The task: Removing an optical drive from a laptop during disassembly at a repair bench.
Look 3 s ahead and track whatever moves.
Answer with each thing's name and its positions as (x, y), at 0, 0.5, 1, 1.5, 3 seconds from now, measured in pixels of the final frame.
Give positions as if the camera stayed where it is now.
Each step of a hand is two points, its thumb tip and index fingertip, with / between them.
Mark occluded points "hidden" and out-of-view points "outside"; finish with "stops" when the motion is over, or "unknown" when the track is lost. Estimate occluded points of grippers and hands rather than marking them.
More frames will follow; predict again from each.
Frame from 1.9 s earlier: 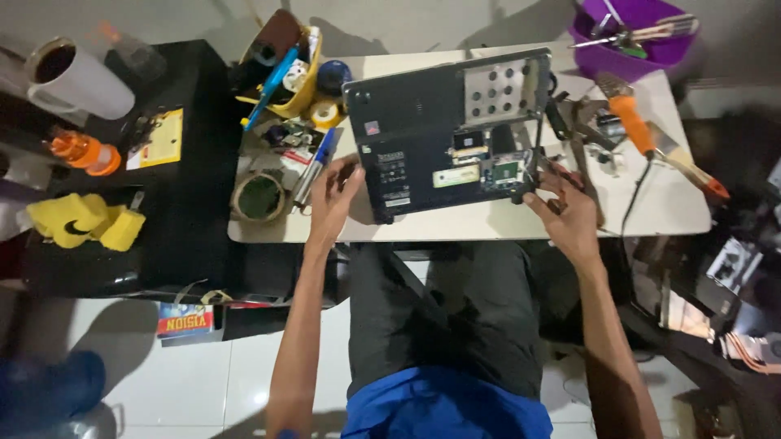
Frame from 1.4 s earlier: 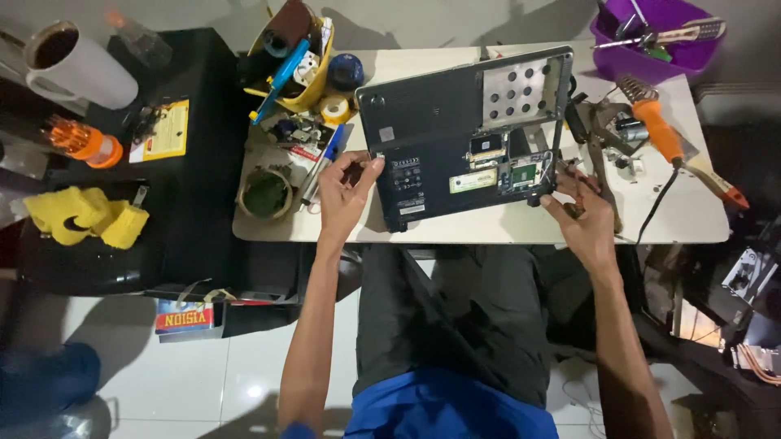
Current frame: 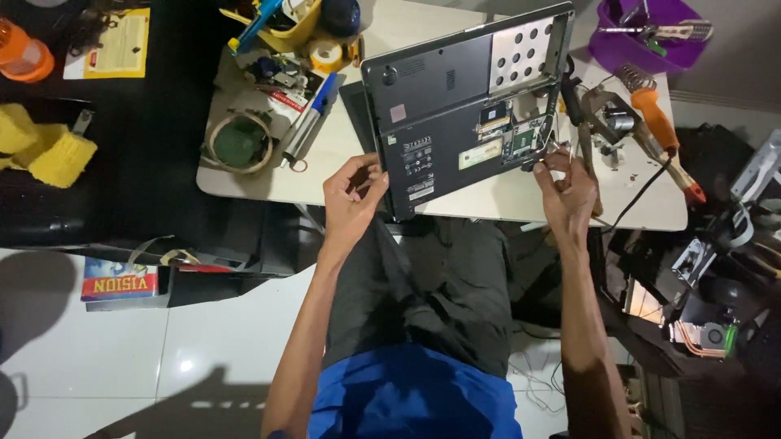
small thin screwdriver: (556, 152) (571, 161) stops
left hand: (387, 173)/(386, 159) (389, 184)/(390, 174) (378, 159)/(377, 152) (392, 158)/(388, 143) (395, 148)/(378, 127)

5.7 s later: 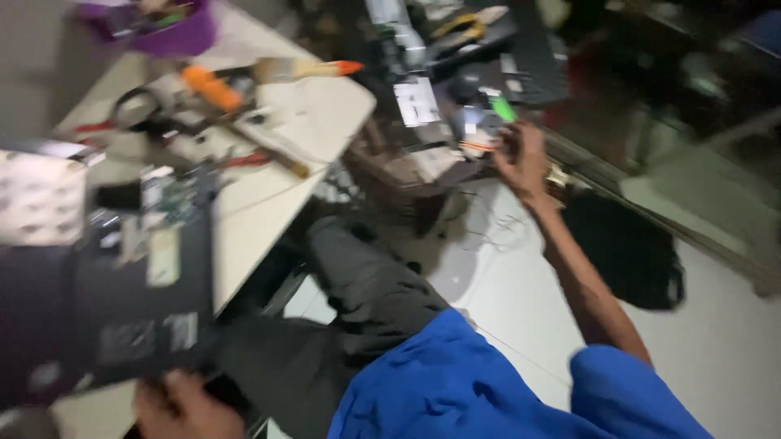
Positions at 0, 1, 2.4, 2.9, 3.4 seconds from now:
cooling fan with copper heatsink: (478, 132) (492, 128) (467, 95) (468, 110) (464, 117)
right hand: (497, 149)/(509, 124) (508, 140)/(514, 129) (474, 112)/(484, 109) (472, 131)/(483, 125) (476, 130)/(481, 128)

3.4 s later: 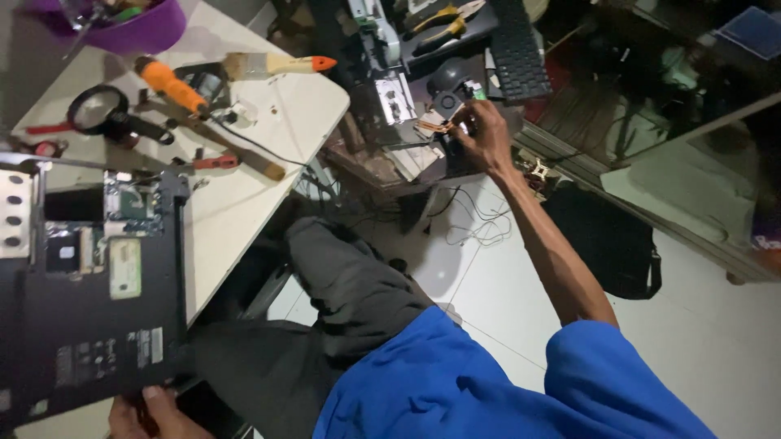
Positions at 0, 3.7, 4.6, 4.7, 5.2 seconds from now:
black laptop with open bottom panels: (46, 287) hidden (78, 280) (45, 294) (45, 294)
silver optical drive with yellow label: hidden (549, 40) (591, 50) (583, 55) (401, 190)
right hand: (453, 126)/(458, 124) (548, 66)/(551, 76) (586, 78)/(585, 96) (568, 89)/(581, 118) (419, 232)/(426, 252)

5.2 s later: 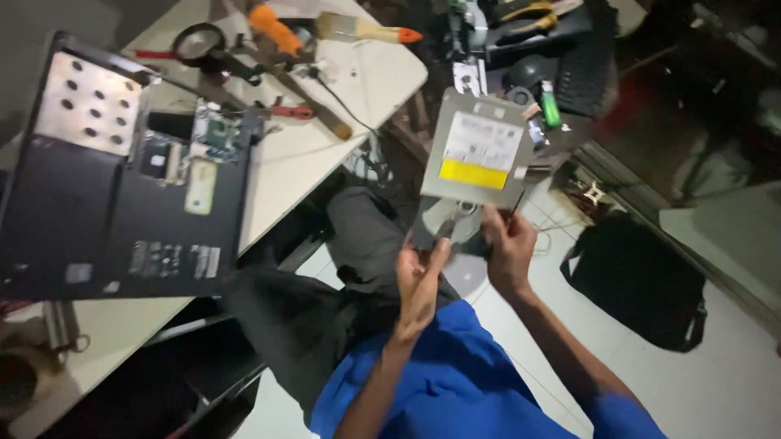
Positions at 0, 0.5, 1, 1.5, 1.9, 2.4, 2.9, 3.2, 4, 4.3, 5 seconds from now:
black laptop with open bottom panels: (128, 177) (128, 177) (128, 177) (128, 177) (128, 177) (128, 177) (128, 177) (128, 177) (128, 177) (135, 179) (147, 181)
silver optical drive with yellow label: (476, 161) (393, 212) (352, 245) (313, 295) (292, 306) (285, 308) (223, 352) (180, 351) (156, 337) (154, 335) (162, 330)
small thin screwdriver: hidden (475, 181) (414, 218) (358, 252) (329, 254) (316, 252) (247, 269) (261, 214) (248, 142) (234, 135) hidden
left hand: (449, 237)/(437, 216) (356, 268)/(354, 255) (301, 263)/(301, 237) (275, 297)/(290, 294) (252, 319)/(272, 310) (289, 347)/(252, 337) (202, 406)/(205, 390) (193, 391)/(196, 392) (167, 378)/(167, 375) (167, 379)/(166, 375) (176, 372)/(175, 372)
right hand: (485, 204)/(487, 227) (452, 179)/(444, 158) (384, 223)/(379, 196) (337, 271)/(332, 248) (308, 280)/(308, 258) (298, 278)/(293, 250) (232, 287)/(224, 285) (244, 235)/(233, 229) (234, 163)/(220, 147) (222, 155)/(205, 137) (222, 151)/(198, 124)

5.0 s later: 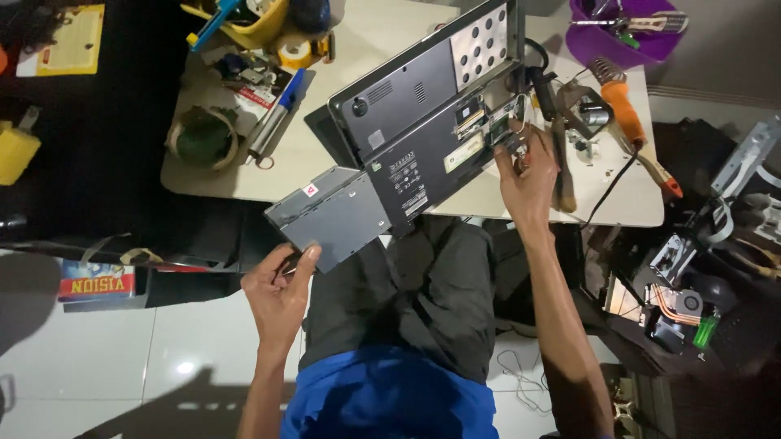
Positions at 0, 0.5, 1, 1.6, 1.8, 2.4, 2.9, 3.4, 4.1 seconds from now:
silver optical drive with yellow label: (330, 218) (331, 213) (342, 207) (356, 197) (360, 194) (367, 190) hidden hidden hidden
left hand: (310, 256)/(308, 254) (318, 247)/(317, 246) (337, 239)/(329, 236) (360, 215)/(357, 203) (358, 212)/(359, 188) (370, 199)/(371, 189) (370, 197)/(370, 191) (370, 197)/(369, 195) (380, 198)/(376, 182)

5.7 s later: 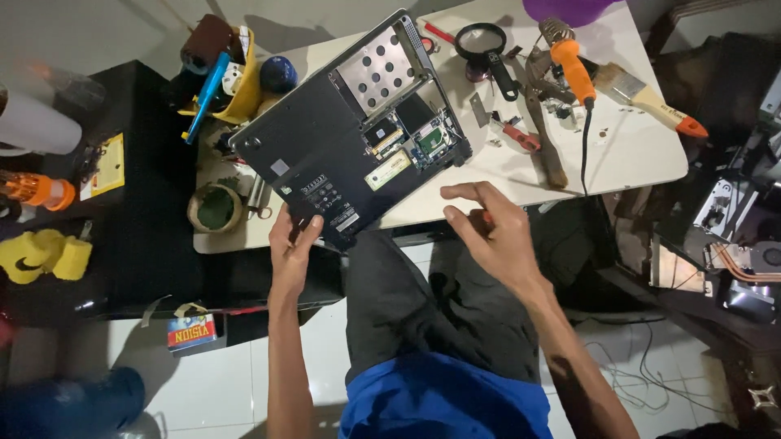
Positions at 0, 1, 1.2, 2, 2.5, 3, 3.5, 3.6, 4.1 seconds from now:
small thin screwdriver: (486, 219) hidden hidden hidden hidden hidden (452, 315) (449, 314) (426, 306)
right hand: (449, 208)/(449, 195) outside outside (573, 228)/(566, 222) (609, 131)/(610, 129) (620, 126)/(610, 128) (445, 298)/(456, 298) (436, 303)/(445, 306) (422, 305)/(441, 326)

